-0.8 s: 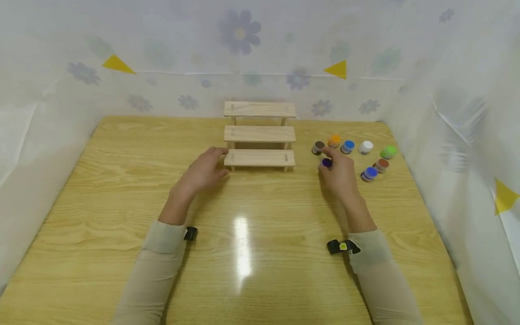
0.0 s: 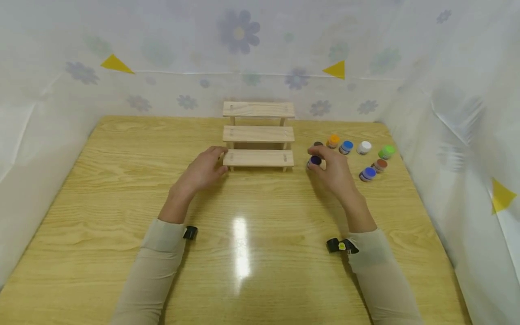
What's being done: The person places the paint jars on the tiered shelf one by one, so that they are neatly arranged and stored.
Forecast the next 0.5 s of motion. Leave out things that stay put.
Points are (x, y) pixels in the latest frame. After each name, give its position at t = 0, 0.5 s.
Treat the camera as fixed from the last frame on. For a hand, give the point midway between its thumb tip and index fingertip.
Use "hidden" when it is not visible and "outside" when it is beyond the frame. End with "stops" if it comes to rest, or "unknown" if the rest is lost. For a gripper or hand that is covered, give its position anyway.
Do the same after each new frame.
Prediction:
purple-lidded paint jar: (314, 162) (296, 145)
right hand: (311, 158) (292, 144)

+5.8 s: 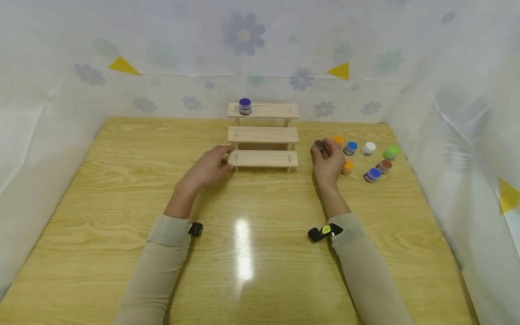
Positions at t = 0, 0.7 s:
black-lidded paint jar: (318, 146) (306, 126)
right hand: (321, 143) (310, 122)

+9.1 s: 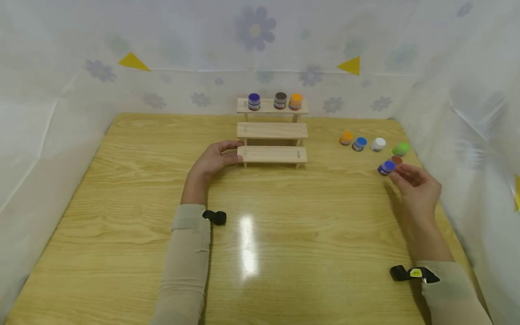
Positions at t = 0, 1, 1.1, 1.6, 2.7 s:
royal blue-lidded paint jar: (387, 168) (363, 159) (355, 155) (309, 136) (251, 125)
right hand: (397, 170) (369, 157) (361, 154) (315, 135) (254, 123)

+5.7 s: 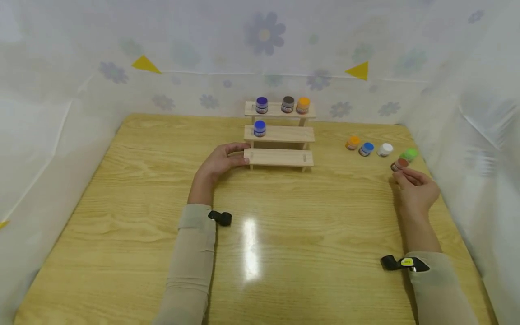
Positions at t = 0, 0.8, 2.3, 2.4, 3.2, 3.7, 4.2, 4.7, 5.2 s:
reddish-brown-lidded paint jar: (400, 165) (400, 164) (341, 149) (334, 146) (301, 134) (283, 129) stops
right hand: (401, 169) (406, 163) (347, 148) (341, 145) (305, 133) (289, 128) (288, 128) (299, 128) (320, 131)

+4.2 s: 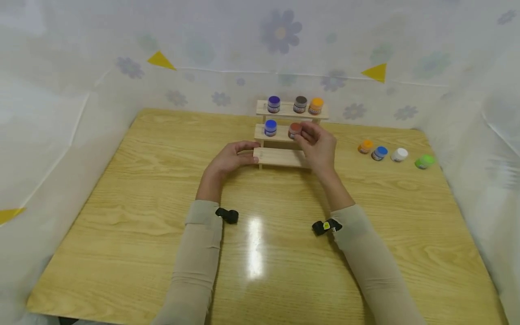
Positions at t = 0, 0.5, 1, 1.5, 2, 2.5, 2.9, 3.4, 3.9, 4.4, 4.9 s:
green-lidded paint jar: (425, 162) (425, 162) (425, 162) (425, 162) (425, 162) (425, 162) (425, 162) (427, 160) (426, 163) (404, 166) (376, 158)
right hand: (299, 129) (311, 129) (332, 133) (363, 148) (400, 159) (422, 167) (431, 165) (429, 162) (426, 163) (406, 168) (377, 160)

